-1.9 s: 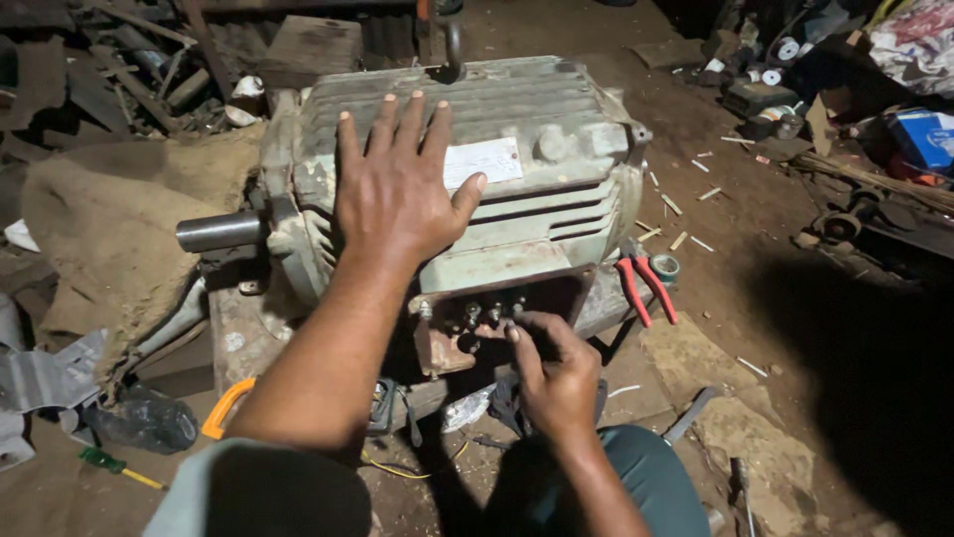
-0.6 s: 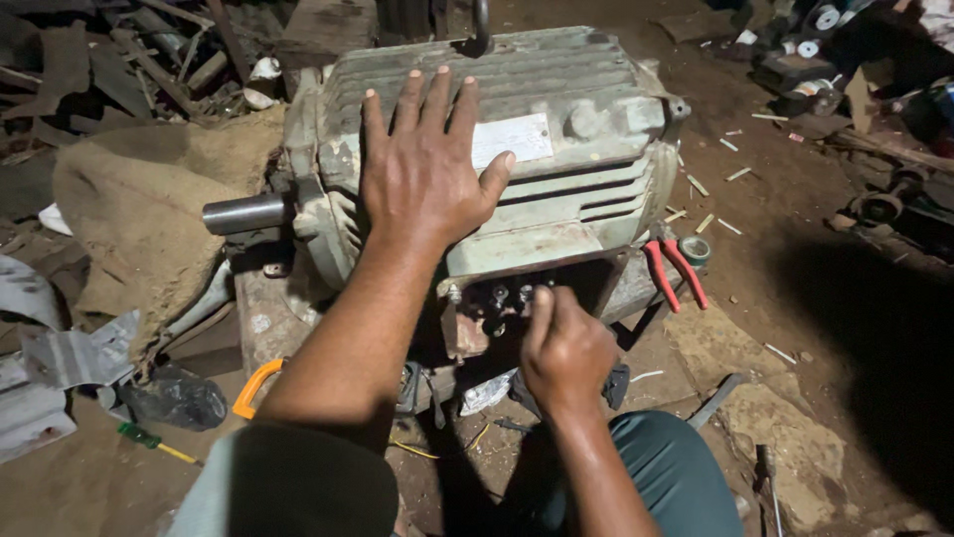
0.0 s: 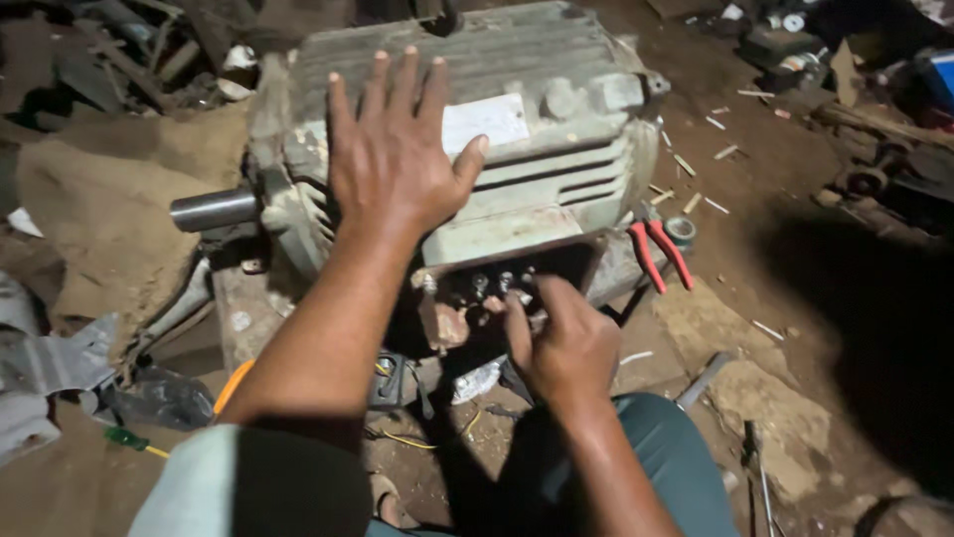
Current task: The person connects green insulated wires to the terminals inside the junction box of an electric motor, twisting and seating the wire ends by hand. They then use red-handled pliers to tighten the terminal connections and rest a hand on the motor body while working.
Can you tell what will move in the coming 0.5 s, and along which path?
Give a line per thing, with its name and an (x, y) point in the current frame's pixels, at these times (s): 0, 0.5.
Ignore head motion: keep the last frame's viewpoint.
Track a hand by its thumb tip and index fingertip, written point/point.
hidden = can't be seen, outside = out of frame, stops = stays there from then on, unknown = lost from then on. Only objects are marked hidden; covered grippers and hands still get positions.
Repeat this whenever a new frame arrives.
right hand: (504, 296)/(524, 286) (506, 276)/(524, 290)

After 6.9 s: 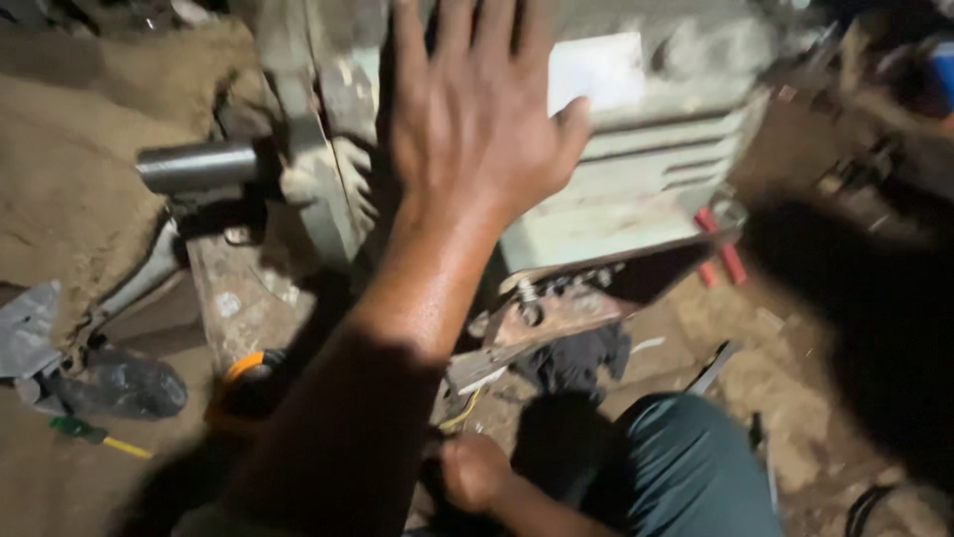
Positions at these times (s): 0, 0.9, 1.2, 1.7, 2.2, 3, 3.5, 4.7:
left hand: (588, 83)/outside (506, 260)/(470, 165) (504, 252)/(466, 173) (506, 254)/(453, 175) (511, 253)/(457, 175) (499, 261)/(452, 199) (482, 258)/(434, 196) (486, 272)/(419, 212)
right hand: (428, 452)/(408, 455) (525, 258)/(528, 234) (521, 248)/(542, 232) (524, 248)/(545, 226) (525, 252)/(548, 232) (526, 257)/(555, 219) (604, 289)/(620, 294) (596, 235)/(609, 228)

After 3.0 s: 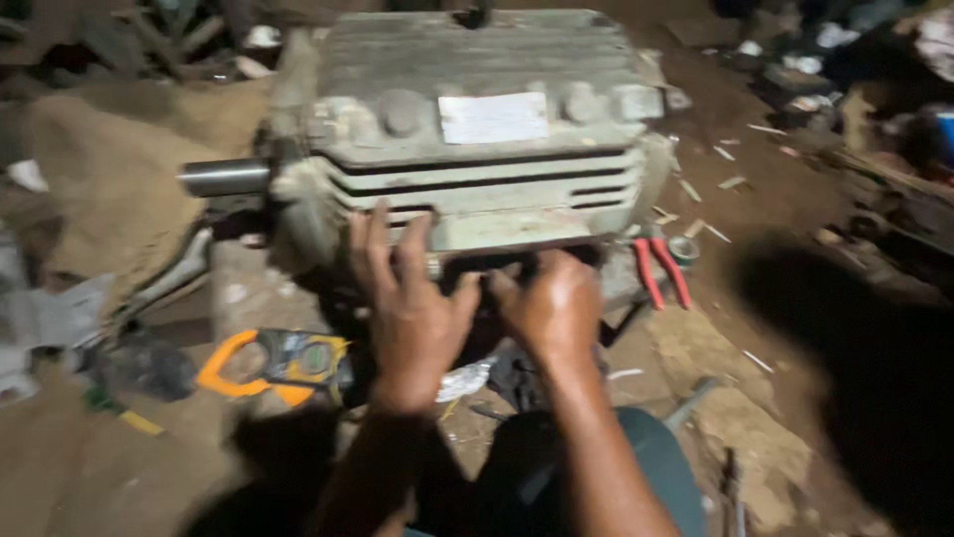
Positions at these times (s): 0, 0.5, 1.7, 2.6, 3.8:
left hand: (470, 276)/(424, 218) (457, 274)/(412, 216) (456, 283)/(395, 226) (450, 285)/(450, 277) (438, 269)/(444, 258)
right hand: (494, 274)/(521, 243) (572, 312)/(588, 317) (582, 268)/(597, 264) (493, 383)/(496, 384) (486, 383)/(490, 379)

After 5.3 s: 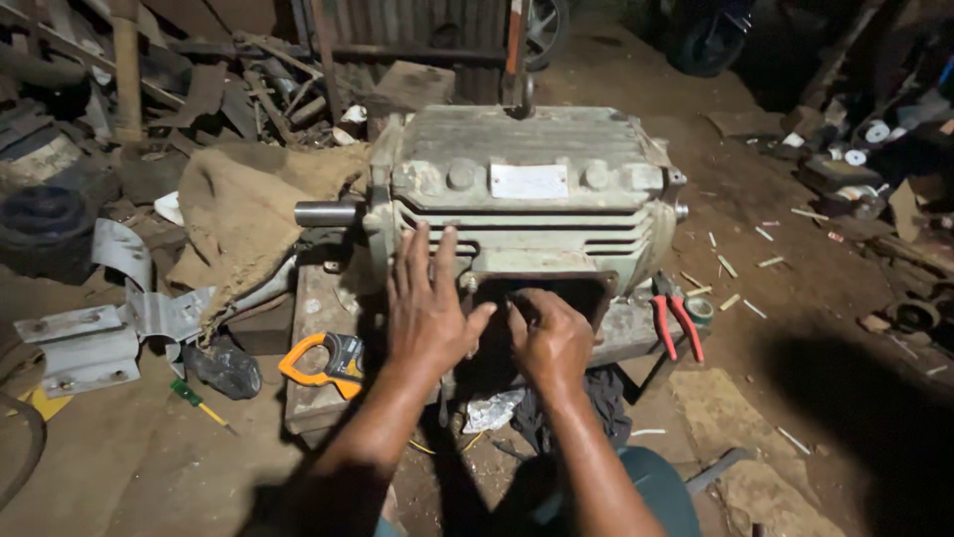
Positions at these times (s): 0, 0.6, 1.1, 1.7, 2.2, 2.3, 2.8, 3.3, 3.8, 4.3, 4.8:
left hand: (491, 307)/(447, 227) (506, 302)/(466, 234) (500, 303)/(461, 240) (492, 310)/(460, 253) (489, 310)/(458, 258) (487, 311)/(456, 258) (489, 316)/(457, 264) (493, 310)/(461, 258) stops
right hand: (511, 303)/(519, 293) (524, 306)/(530, 295) (525, 306)/(536, 301) (522, 315)/(545, 315) (511, 311)/(530, 303) (510, 313)/(532, 306) (630, 317)/(638, 309) (653, 304)/(664, 299) (517, 313)/(523, 295) (522, 323)/(518, 298) (519, 315)/(523, 308)

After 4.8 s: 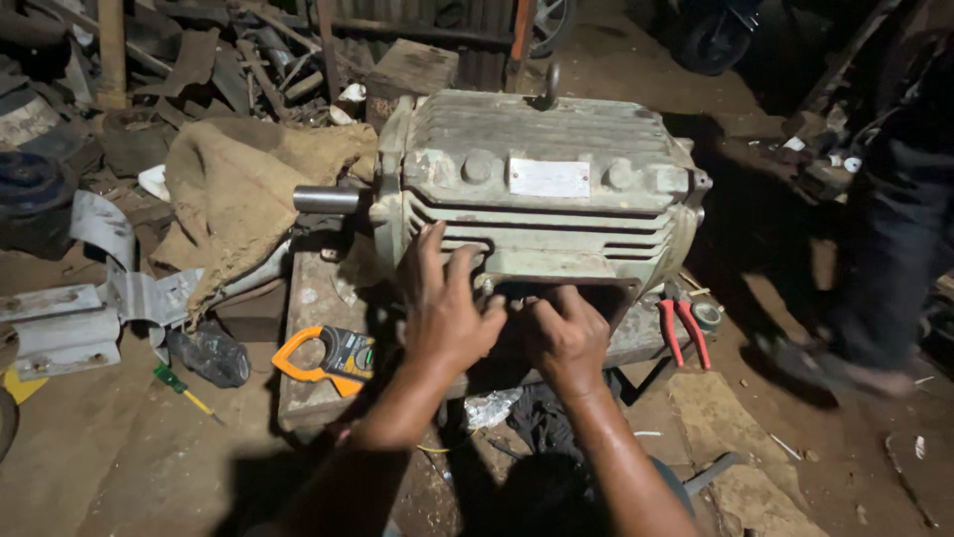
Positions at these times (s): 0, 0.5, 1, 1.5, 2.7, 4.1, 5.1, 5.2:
left hand: (496, 299)/(473, 246) (491, 271)/(502, 200) (499, 138)/(460, 99) (498, 135)/(453, 86) (496, 131)/(454, 91) (497, 127)/(463, 86) (499, 316)/(495, 314) (499, 318)/(492, 320)
right hand: (528, 313)/(532, 307) (520, 346)/(522, 309) (515, 328)/(535, 322) (525, 344)/(529, 319) (513, 332)/(533, 324) (504, 357)/(537, 310) (461, 463)/(473, 449) (456, 460)/(468, 448)

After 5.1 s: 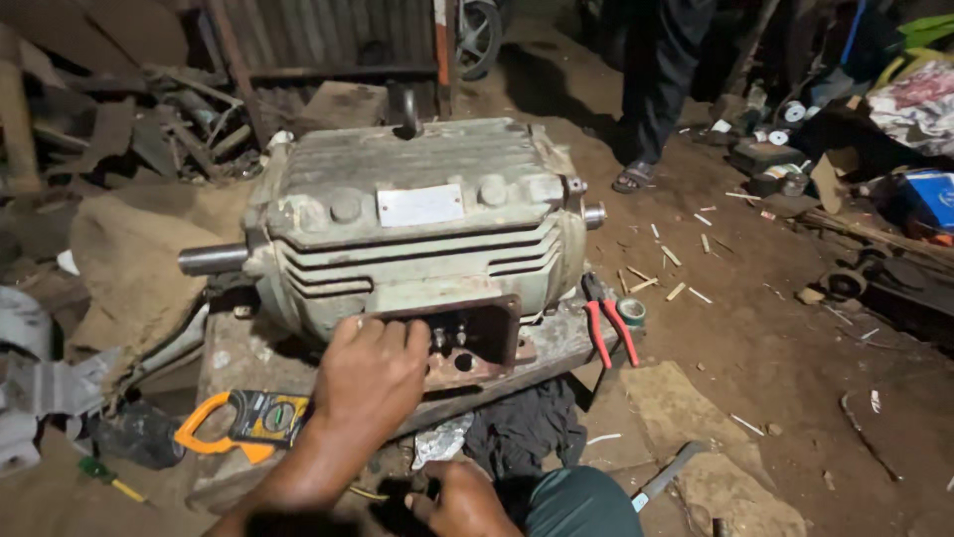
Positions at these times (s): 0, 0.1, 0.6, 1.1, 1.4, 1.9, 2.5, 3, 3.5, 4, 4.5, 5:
red-handled pliers: (605, 319) (605, 319) (605, 319) (605, 319) (605, 319) (605, 319) (605, 319) (605, 319) (604, 326) (515, 466) (489, 478) (473, 483)
left hand: (414, 347)/(411, 345) (417, 348)/(410, 352) (405, 353)/(394, 358) (415, 351)/(401, 356) (419, 349)/(404, 349) (419, 349)/(408, 351) (415, 343)/(406, 354) (369, 187)/(317, 128) (402, 213)/(339, 146) (392, 350)/(345, 293) (420, 363)/(322, 331) (412, 370)/(324, 340)
right hand: (413, 504)/(426, 485) (408, 501)/(422, 485) (400, 520)/(404, 494) (401, 524)/(400, 496) (402, 522)/(405, 496) (399, 533)/(403, 503) (394, 527)/(405, 498) (602, 347)/(629, 334) (611, 346)/(614, 350) (495, 506)/(486, 484) (480, 528)/(461, 512) (473, 526)/(455, 505)

